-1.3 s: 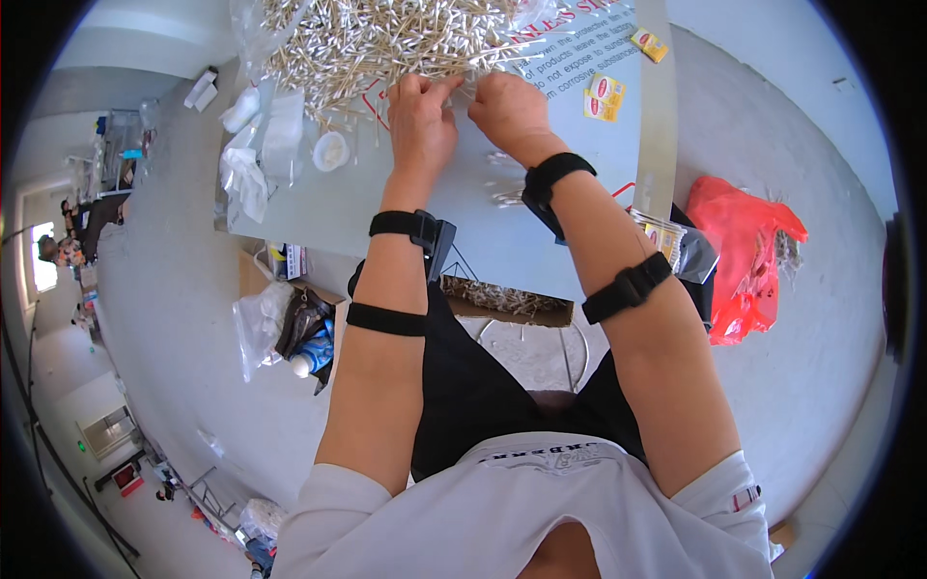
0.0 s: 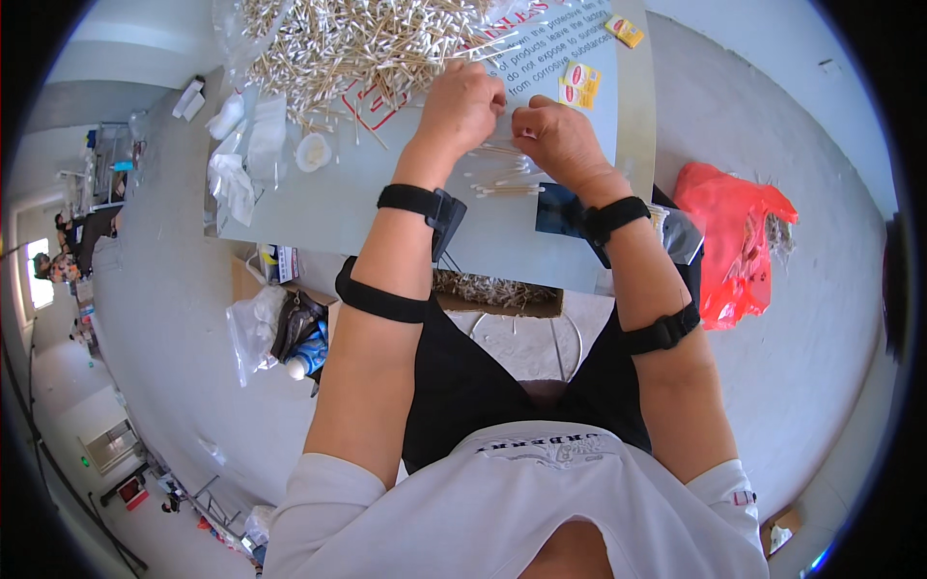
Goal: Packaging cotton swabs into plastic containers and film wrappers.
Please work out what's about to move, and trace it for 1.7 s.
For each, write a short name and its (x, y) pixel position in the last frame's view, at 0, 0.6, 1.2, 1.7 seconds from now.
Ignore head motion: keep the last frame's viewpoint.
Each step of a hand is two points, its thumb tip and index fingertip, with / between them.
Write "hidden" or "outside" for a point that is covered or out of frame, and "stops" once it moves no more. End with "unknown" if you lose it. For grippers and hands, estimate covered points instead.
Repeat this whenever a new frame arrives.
left hand: (489, 101)/(496, 100) (514, 185)/(501, 142) (531, 192)/(496, 133) (510, 179)/(484, 131)
right hand: (522, 134)/(524, 135) (548, 158)/(552, 146) (538, 155)/(535, 149) (527, 156)/(528, 150)

